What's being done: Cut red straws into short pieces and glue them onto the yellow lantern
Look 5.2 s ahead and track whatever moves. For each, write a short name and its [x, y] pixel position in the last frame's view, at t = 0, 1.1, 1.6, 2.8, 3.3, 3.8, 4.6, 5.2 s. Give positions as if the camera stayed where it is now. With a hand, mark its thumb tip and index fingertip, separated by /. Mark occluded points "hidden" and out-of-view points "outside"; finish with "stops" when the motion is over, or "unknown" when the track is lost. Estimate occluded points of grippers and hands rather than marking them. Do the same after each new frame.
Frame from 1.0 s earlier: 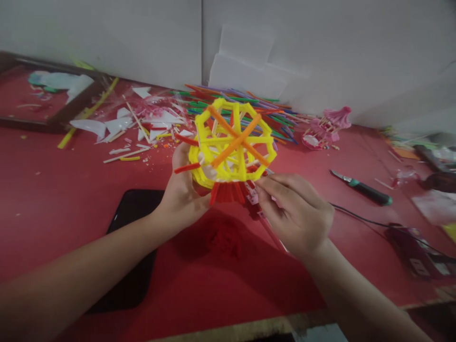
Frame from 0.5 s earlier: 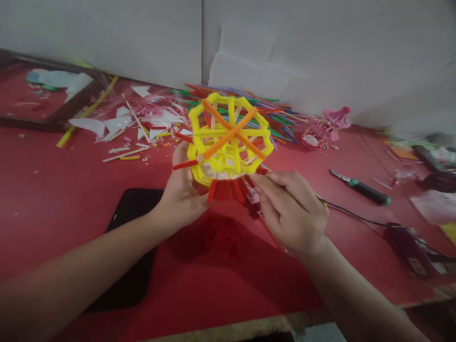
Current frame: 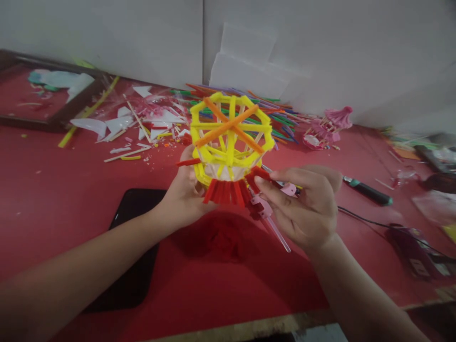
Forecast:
yellow lantern frame with red fringe: [229, 145] [233, 149] [203, 129] [218, 136] [226, 141] [234, 146] [238, 151] [237, 151]
short red straw piece: [261, 174] [263, 178] [241, 145] [253, 158] hidden hidden hidden hidden
short red straw piece: hidden hidden hidden [248, 203] [253, 182] [260, 178] stops
left hand: [240, 196]/[212, 135] [246, 208]/[230, 146] [232, 173]/[215, 149] [237, 188]/[203, 132] unknown
right hand: [260, 184]/[258, 186] [265, 192]/[257, 196] [240, 227]/[241, 224] [261, 204]/[251, 203] [263, 191]/[255, 186] [260, 194]/[249, 186] [260, 190]/[254, 193] [258, 193]/[252, 194]

